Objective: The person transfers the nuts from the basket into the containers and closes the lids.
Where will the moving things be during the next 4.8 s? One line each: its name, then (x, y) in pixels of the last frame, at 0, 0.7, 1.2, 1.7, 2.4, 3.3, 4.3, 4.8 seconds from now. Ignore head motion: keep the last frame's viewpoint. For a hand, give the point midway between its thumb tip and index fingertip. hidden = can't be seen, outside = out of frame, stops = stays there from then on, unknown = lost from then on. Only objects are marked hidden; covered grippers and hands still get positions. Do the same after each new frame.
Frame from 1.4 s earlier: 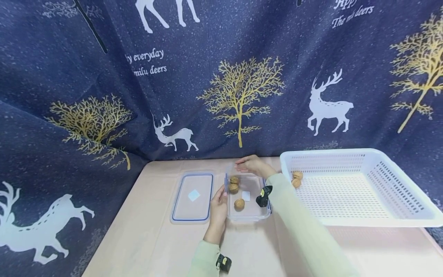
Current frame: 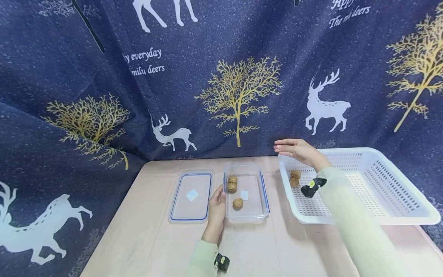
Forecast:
brown walnut: (296, 175) (296, 175) (296, 175) (296, 175) (293, 175) (292, 171) (289, 162) (287, 158)
right hand: (277, 145) (296, 156) (299, 164) (301, 172) (297, 176) (295, 173) (294, 163) (290, 158)

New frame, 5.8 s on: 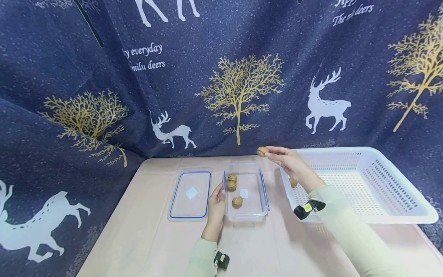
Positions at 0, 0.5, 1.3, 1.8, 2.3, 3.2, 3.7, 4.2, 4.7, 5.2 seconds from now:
brown walnut: (262, 152) (245, 162) (236, 181) (234, 187) (233, 194) stops
right hand: (266, 152) (248, 162) (238, 180) (235, 186) (235, 187) (233, 170) (243, 154) (268, 139) (288, 140) (295, 152)

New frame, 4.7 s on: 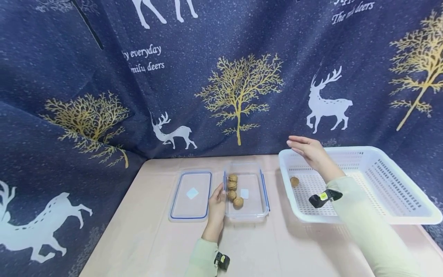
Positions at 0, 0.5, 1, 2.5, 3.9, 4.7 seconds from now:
brown walnut: (294, 182) (294, 182) (294, 182) (295, 182) (299, 159) (286, 148)
right hand: (288, 140) (295, 152) (296, 160) (296, 181) (301, 159) (291, 147)

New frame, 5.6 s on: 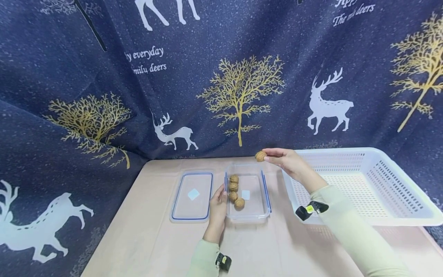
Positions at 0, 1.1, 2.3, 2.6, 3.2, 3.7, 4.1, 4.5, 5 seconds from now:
brown walnut: (260, 156) (236, 187) (235, 209) stops
left hand: (224, 189) (223, 190) (224, 189) (223, 189) (218, 184) (205, 179) (193, 177) (179, 183) (177, 189)
right hand: (264, 155) (238, 186) (237, 195) (238, 191) (232, 183) (219, 178) (210, 182) (204, 194) (204, 200)

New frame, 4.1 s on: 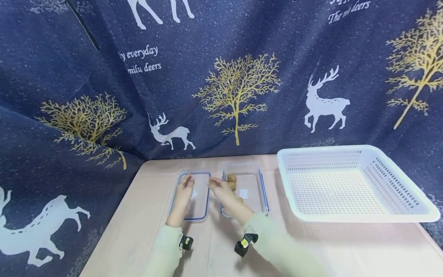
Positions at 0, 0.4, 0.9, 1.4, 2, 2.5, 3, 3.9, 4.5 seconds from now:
clear plastic lid with blue seal: (192, 195) (192, 195) (191, 195) (191, 195) (191, 191) (193, 183) (205, 177) (229, 178) (235, 170)
left hand: (190, 177) (176, 183) (175, 190) (175, 190) (172, 186) (174, 179) (186, 174) (207, 175) (213, 169)
right hand: (207, 182) (202, 194) (201, 200) (201, 200) (200, 195) (205, 188) (221, 179) (250, 172) (257, 167)

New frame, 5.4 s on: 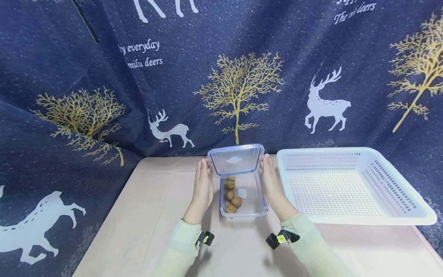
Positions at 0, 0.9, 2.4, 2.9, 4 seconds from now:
clear plastic lid with blue seal: (235, 160) (239, 171) (241, 186) stops
left hand: (207, 159) (212, 167) (223, 178) (223, 179) (222, 185)
right hand: (265, 155) (257, 163) (260, 175) (261, 177) (261, 184)

